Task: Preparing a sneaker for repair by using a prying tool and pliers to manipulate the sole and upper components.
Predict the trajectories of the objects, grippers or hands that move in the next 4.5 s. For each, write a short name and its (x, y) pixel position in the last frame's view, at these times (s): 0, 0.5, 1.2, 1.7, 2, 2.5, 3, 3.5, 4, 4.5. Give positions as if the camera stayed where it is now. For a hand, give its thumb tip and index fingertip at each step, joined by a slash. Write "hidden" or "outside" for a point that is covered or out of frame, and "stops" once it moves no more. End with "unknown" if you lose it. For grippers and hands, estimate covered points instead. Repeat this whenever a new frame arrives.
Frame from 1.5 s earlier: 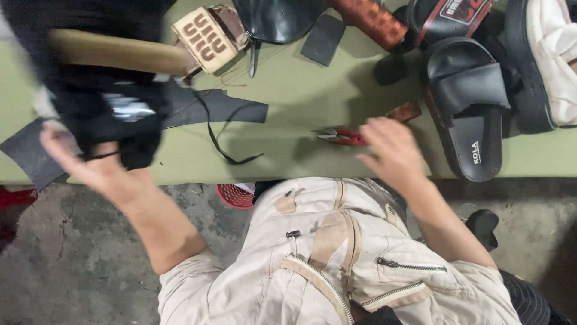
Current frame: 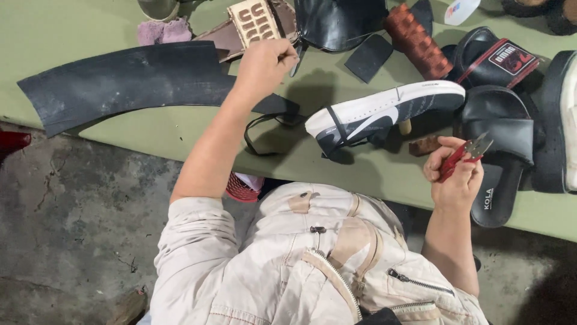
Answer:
red thread snips: (463, 156) (452, 156) (455, 156) (456, 155) (452, 155) (439, 152) (427, 157) (421, 158) (416, 154) (417, 152)
spool of brown thread: (417, 42) (419, 39) (414, 14) (390, 10) (382, 15) (389, 24) stops
strand of brown thread: (287, 61) (308, 23) (214, 84) (193, 115) (182, 119) (204, 124) (194, 118) stops
left hand: (292, 56)/(292, 67) (315, 20)/(309, 33) (211, 70)/(213, 78) (151, 106)/(153, 104) (116, 100)/(121, 103) (198, 93)/(187, 80) (323, 78)/(323, 55) (329, 57)/(329, 61) (339, 72)/(333, 60) (333, 61)/(332, 66)
right hand: (471, 166)/(441, 142) (469, 159)/(432, 145) (470, 156)/(437, 145) (473, 156)/(440, 144) (469, 154)/(437, 143) (445, 147)/(428, 142) (428, 153)/(419, 144) (422, 155)/(414, 146) (417, 152)/(409, 144) (416, 154)/(410, 147)

